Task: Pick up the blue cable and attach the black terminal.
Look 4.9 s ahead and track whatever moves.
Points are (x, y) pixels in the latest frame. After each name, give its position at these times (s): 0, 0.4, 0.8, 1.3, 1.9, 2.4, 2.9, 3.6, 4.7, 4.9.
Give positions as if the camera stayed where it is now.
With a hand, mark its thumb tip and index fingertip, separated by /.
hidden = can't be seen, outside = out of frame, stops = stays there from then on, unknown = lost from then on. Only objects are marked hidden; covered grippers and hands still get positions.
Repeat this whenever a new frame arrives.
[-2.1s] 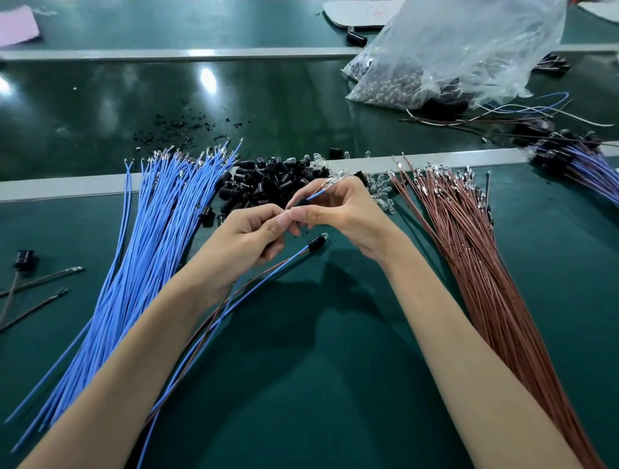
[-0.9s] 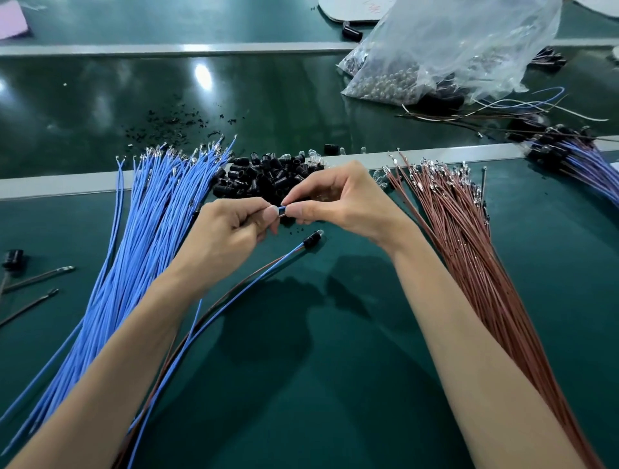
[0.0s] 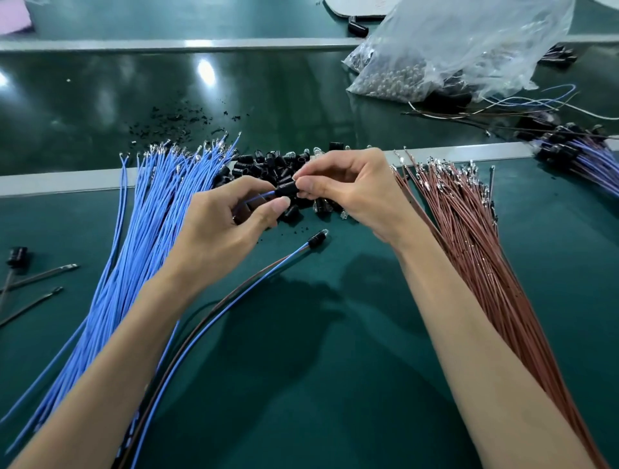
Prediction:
blue and brown wire pair with black socket: (176, 327) (179, 324) (180, 320) (184, 300) (193, 287) (200, 281) (206, 276) (211, 268) (209, 284) (203, 277)
left hand: (287, 198)/(287, 196) (283, 191)/(281, 203) (280, 191)/(286, 187) (273, 184)/(282, 200) (275, 195)/(265, 229) (275, 208)/(258, 238) (281, 206)/(272, 227) (266, 187)/(248, 215) (275, 195)/(284, 221) (271, 183)/(286, 211)
right hand: (299, 186)/(294, 169) (294, 189)/(289, 175) (294, 182)/(287, 176) (284, 188)/(272, 162) (273, 205)/(270, 198) (277, 216)/(278, 210) (271, 205)/(273, 195) (282, 186)/(270, 164) (287, 203)/(280, 182) (295, 188)/(291, 163)

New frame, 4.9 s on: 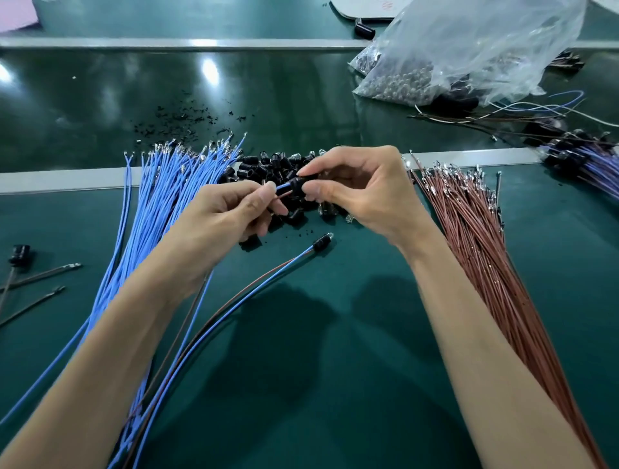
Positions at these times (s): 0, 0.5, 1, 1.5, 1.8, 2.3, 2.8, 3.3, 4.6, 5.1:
blue and brown wire pair with black socket: (208, 280) (201, 306) (213, 288) (208, 303) (204, 304) (213, 291) (232, 294) (234, 291) (243, 278) (236, 279)
left hand: (278, 186)/(292, 215) (279, 191)/(289, 221) (278, 181)/(294, 212) (287, 186)/(289, 222) (281, 180)/(284, 204) (283, 190)/(287, 204) (280, 185)/(298, 206) (274, 175)/(283, 198) (271, 190)/(289, 186) (274, 192)/(293, 185)
right hand: (302, 192)/(298, 166) (298, 200)/(291, 175) (306, 194)/(301, 166) (289, 212)/(283, 186) (303, 193)/(299, 176) (306, 188)/(298, 169) (317, 175)/(298, 161) (294, 182)/(282, 167) (296, 178)/(287, 163) (280, 198)/(281, 193)

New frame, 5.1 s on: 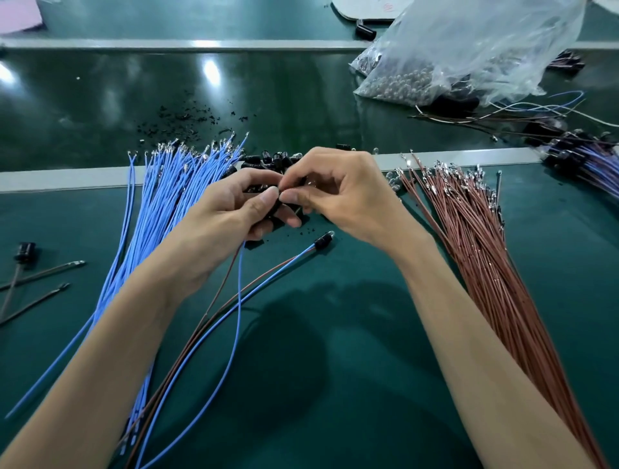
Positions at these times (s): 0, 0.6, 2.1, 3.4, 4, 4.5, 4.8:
blue and brown wire pair with black socket: (239, 276) (234, 280) (218, 295) (202, 305) (208, 318) (216, 305) (217, 307)
small clear bulb: hidden hidden hidden (316, 264) (301, 230) (287, 199) (288, 200)
left hand: (276, 189)/(295, 184) (276, 196)/(295, 207) (292, 192)/(300, 206) (287, 197)/(293, 211) (297, 220)/(301, 231) (285, 205)/(294, 215) (285, 205)/(294, 215)
right hand: (282, 196)/(283, 191) (285, 194)/(287, 194) (297, 180)/(298, 186) (338, 212)/(326, 204) (317, 194)/(311, 190) (294, 199)/(288, 190) (293, 201)/(289, 192)

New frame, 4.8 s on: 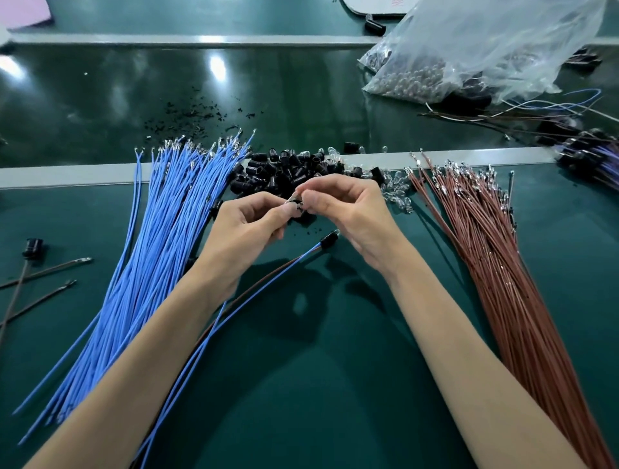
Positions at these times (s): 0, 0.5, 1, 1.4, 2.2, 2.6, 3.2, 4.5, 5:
blue and brown wire pair with black socket: (223, 307) (225, 309) (236, 292) (234, 294) (228, 299) (236, 292) (211, 292) (204, 299) (213, 293)
left hand: (292, 204)/(301, 215) (297, 210)/(300, 221) (291, 206)/(300, 218) (292, 204)/(300, 216) (291, 203)/(300, 216) (292, 205)/(300, 221) (289, 198)/(292, 204) (291, 195)/(293, 208) (289, 196)/(291, 210)
right hand: (301, 200)/(297, 192) (302, 214)/(298, 199) (301, 208)/(297, 191) (301, 207)/(298, 192) (301, 203)/(296, 187) (301, 205)/(297, 195) (299, 194)/(295, 179) (300, 198)/(298, 180) (299, 195)/(293, 186)

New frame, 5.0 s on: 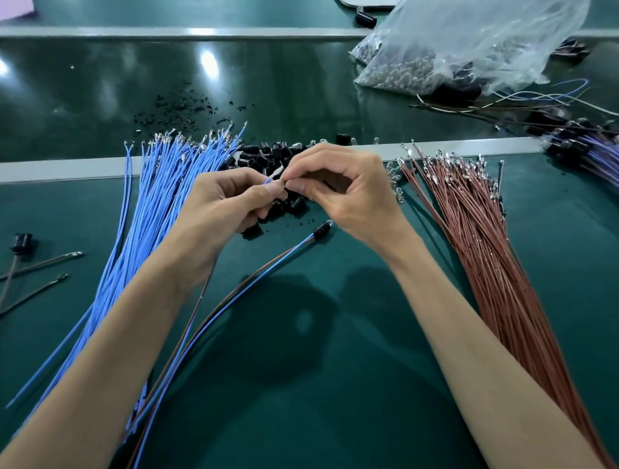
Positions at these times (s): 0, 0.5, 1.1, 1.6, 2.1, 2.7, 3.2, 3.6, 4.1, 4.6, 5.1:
blue and brown wire pair with black socket: (206, 283) (207, 279) (219, 271) (217, 273) (200, 293) (271, 183) (197, 300) (201, 295) (202, 301) (215, 293) (203, 310)
left hand: (281, 185)/(282, 200) (274, 181)/(276, 196) (276, 180)/(283, 198) (272, 177)/(283, 172) (287, 184)/(290, 189) (285, 179)/(279, 179) (276, 174)/(278, 185) (282, 182)/(282, 192) (286, 178)/(284, 193) (274, 176)/(274, 191) (272, 161)/(276, 161)
right hand: (291, 184)/(285, 176) (286, 185)/(282, 169) (287, 177)/(285, 172) (295, 173)/(291, 151) (287, 179)/(286, 177) (293, 180)/(291, 182) (288, 183)/(284, 170) (289, 186)/(286, 161) (291, 182)/(284, 168) (285, 182)/(280, 167) (299, 168)/(283, 158)

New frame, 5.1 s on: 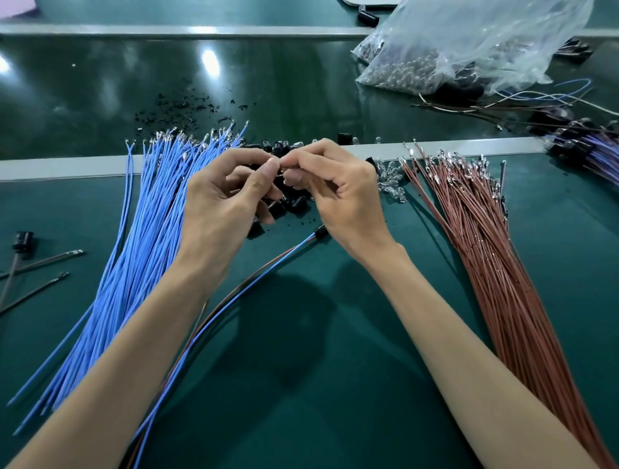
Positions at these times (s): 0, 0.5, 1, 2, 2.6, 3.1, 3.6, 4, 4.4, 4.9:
blue and brown wire pair with black socket: (203, 309) (235, 270) (232, 274) (220, 278) (221, 274) (221, 276) (223, 275) (239, 275) (240, 274) (191, 281)
small clear bulb: hidden (286, 167) (286, 171) (277, 192) (285, 178) (293, 177) (301, 176) (307, 175) (319, 162) (324, 158)
left hand: (274, 160)/(278, 160) (273, 161)/(280, 166) (285, 176)/(291, 188) (281, 220)/(277, 216) (276, 184)/(283, 199) (278, 195)/(284, 207) (280, 189)/(291, 209) (294, 218)/(289, 227) (290, 187)/(292, 216) (293, 190)/(283, 197)
right hand: (301, 168)/(284, 157) (294, 164)/(292, 156) (287, 174)/(290, 156) (282, 190)/(275, 180) (284, 180)/(288, 164) (281, 186)/(283, 173) (285, 195)/(278, 169) (310, 176)/(307, 148) (319, 164)/(321, 128) (325, 159)/(330, 123)

